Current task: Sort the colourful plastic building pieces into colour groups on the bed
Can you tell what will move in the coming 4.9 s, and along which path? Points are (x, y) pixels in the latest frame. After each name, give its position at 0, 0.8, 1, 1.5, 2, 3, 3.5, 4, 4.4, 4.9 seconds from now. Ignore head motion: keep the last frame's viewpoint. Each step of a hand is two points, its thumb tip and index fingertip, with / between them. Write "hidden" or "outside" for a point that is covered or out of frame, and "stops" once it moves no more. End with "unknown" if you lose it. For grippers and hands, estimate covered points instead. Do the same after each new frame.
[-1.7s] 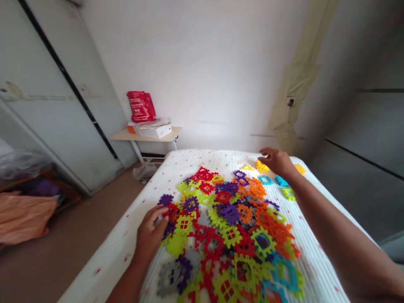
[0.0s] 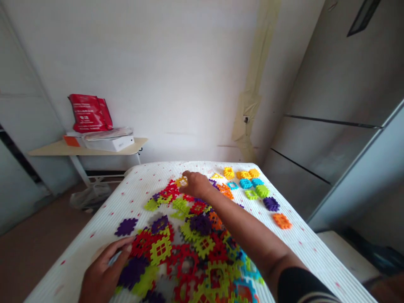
yellow square building piece: (182, 182) (228, 176) (237, 175) (256, 173) stops

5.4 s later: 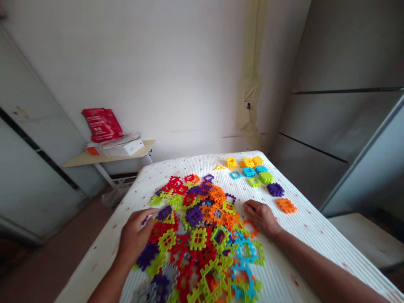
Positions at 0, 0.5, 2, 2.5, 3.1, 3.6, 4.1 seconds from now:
left hand: (153, 216)/(156, 212) (175, 198)/(182, 191) (182, 194)/(186, 185) (183, 193)/(186, 185) (177, 198)/(180, 185) (180, 192)/(182, 191) (182, 193)/(181, 195)

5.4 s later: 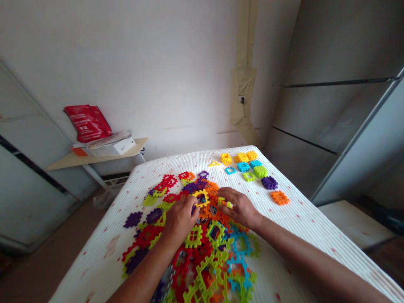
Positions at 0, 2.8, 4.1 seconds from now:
yellow square frame piece: (201, 199) (224, 156) (225, 159)
small yellow building piece: (225, 203) (214, 163) (214, 163)
left hand: (195, 208)/(196, 208) (113, 234)/(112, 233) (114, 238)/(114, 234)
right hand: (221, 206)/(216, 197) (221, 155)/(227, 152) (242, 205)/(239, 206)

